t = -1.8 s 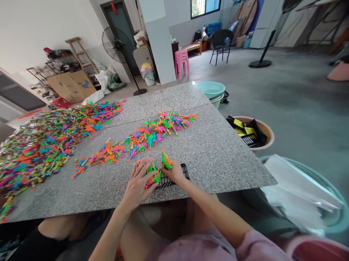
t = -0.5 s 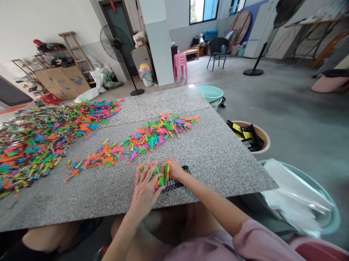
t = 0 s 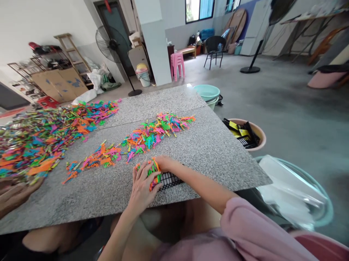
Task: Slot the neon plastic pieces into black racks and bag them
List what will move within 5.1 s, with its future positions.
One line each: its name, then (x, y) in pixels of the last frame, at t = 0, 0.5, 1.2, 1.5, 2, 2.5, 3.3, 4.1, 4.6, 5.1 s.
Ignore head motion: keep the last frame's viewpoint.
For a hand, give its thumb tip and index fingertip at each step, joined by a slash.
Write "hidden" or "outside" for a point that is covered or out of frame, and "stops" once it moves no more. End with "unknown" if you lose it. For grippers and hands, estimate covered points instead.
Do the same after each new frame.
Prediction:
orange plastic pieces: hidden (126, 170) (126, 170) (126, 170) (115, 171) (181, 158) (159, 182) stops
pink and green plastic pieces: hidden hidden hidden hidden hidden hidden hidden (184, 146) (173, 158) (163, 168)
left hand: (157, 183)/(160, 175) (158, 184)/(160, 177) (162, 186)/(163, 177) (122, 169)/(119, 162) (112, 175)/(113, 170) (162, 187)/(160, 162) (162, 184)/(164, 178) stops
right hand: (158, 172)/(156, 171) (159, 173)/(157, 174) (160, 172)/(158, 175) (175, 168)/(170, 159) (181, 161)/(179, 155) (177, 170)/(176, 169) (172, 172)/(170, 167) (189, 156)/(191, 153) (171, 169)/(169, 167) (162, 174)/(158, 171)

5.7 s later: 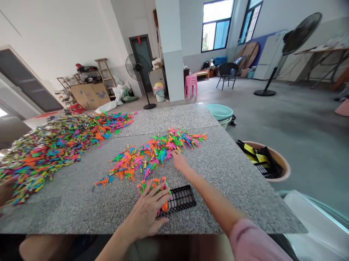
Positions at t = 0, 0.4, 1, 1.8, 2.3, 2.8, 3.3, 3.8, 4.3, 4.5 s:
pink and blue plastic pieces: (171, 153) (174, 165) (179, 199) (169, 206) (169, 206) (169, 206) (169, 206) (169, 206) hidden hidden
green and blue plastic pieces: hidden hidden (195, 161) (195, 161) (196, 165) (197, 174) (175, 184) (177, 186) (172, 186) (169, 186)
left hand: (166, 223)/(173, 199) (174, 217)/(175, 198) (168, 217)/(174, 199) (172, 207)/(173, 200) (171, 209)/(174, 200) (171, 210)/(173, 201) (170, 208)/(175, 200) (166, 208)/(174, 200) (170, 208)/(174, 204) (171, 208)/(174, 205)
right hand: (175, 164)/(169, 158) (183, 169)/(180, 168) (173, 209)/(177, 210) (181, 165)/(183, 161) (191, 174)/(196, 168) (189, 183)/(190, 180) (171, 191)/(170, 189) (169, 194)/(168, 191) unknown

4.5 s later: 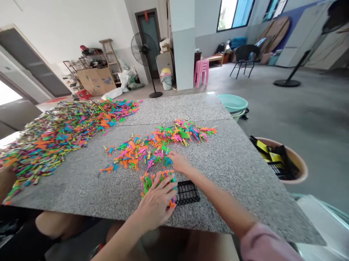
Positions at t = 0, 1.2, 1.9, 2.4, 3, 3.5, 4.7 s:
blue and green plastic pieces: (168, 160) (186, 194) (178, 196) (176, 201) (176, 201) (176, 201) hidden
magenta and green plastic pieces: hidden hidden hidden hidden (189, 168) (189, 168) (185, 191)
left hand: (174, 203)/(178, 199) (175, 202)/(179, 197) (176, 204)/(180, 191) (180, 205)/(183, 196) (180, 206)/(184, 194) (177, 205)/(182, 191) (176, 202)/(182, 190)
right hand: (173, 165)/(166, 162) (180, 201)/(183, 198) (181, 204)/(179, 196) (172, 164)/(163, 159) (195, 168)/(185, 159) (196, 164)/(194, 164) (183, 200)/(182, 200)

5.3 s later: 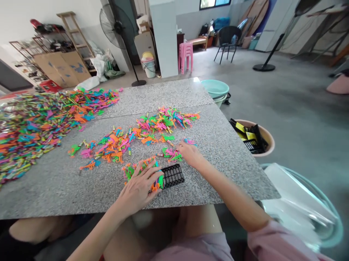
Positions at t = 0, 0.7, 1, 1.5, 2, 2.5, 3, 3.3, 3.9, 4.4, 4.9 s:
pink and green plastic pieces: (174, 155) (164, 166) (160, 167) (161, 171) hidden hidden hidden hidden hidden hidden hidden
blue and pink plastic pieces: (189, 142) (189, 142) (189, 142) (188, 150) (173, 176) (163, 182) (159, 183) stops
green and pink plastic pieces: hidden (169, 154) (169, 154) (169, 154) (169, 154) (169, 154) (186, 154) (182, 158) (163, 163) (162, 167) (157, 168)
left hand: (158, 188)/(164, 175) (158, 187)/(164, 176) (158, 186)/(167, 174) (161, 189)/(168, 178) (161, 188)/(168, 170) (165, 189)/(168, 175) (157, 190)/(162, 177) stops
right hand: (184, 152)/(181, 152) (164, 171)/(160, 170) (162, 172)/(159, 172) (190, 156)/(192, 154) (170, 185)/(171, 187) (169, 177)/(170, 175) (194, 150)/(190, 149) (187, 161)/(189, 161) (163, 169)/(161, 168) (159, 169)/(157, 170) (171, 147)/(173, 143)

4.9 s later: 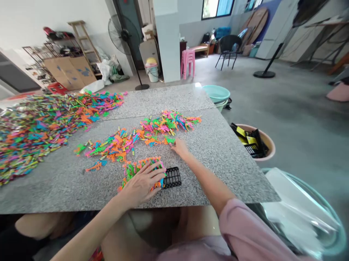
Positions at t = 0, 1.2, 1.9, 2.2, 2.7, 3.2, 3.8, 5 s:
orange and green plastic pieces: (171, 141) (176, 191) (186, 198) (192, 194) (191, 191) (189, 189) (184, 190) (185, 186)
left hand: (160, 185)/(167, 177) (182, 197)/(180, 190) (187, 201)/(192, 201) (190, 199)/(196, 195) (194, 193)/(198, 191) (195, 191)/(198, 189) (193, 192)/(197, 191) (194, 192)/(194, 188)
right hand: (174, 147)/(176, 144) (182, 192)/(186, 183) (188, 198)/(190, 200) (190, 191)/(196, 198) (193, 188)/(196, 193) (192, 186)/(193, 190) (188, 189)/(191, 192) (188, 186)/(190, 187)

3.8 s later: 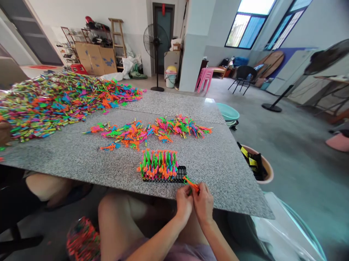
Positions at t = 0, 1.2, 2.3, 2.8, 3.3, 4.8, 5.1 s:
orange and green plastic pieces: (192, 186) (194, 182) (205, 185) (185, 172) (176, 169) (176, 170) hidden
left hand: (196, 191)/(200, 191) (198, 191)/(198, 188) (200, 214)/(190, 186) (178, 171)/(182, 168) (179, 174)/(179, 168) stops
right hand: (194, 186)/(195, 191) (193, 184)/(195, 186) (203, 194)/(204, 194) (175, 178)/(176, 180) (175, 181)/(173, 176) unknown

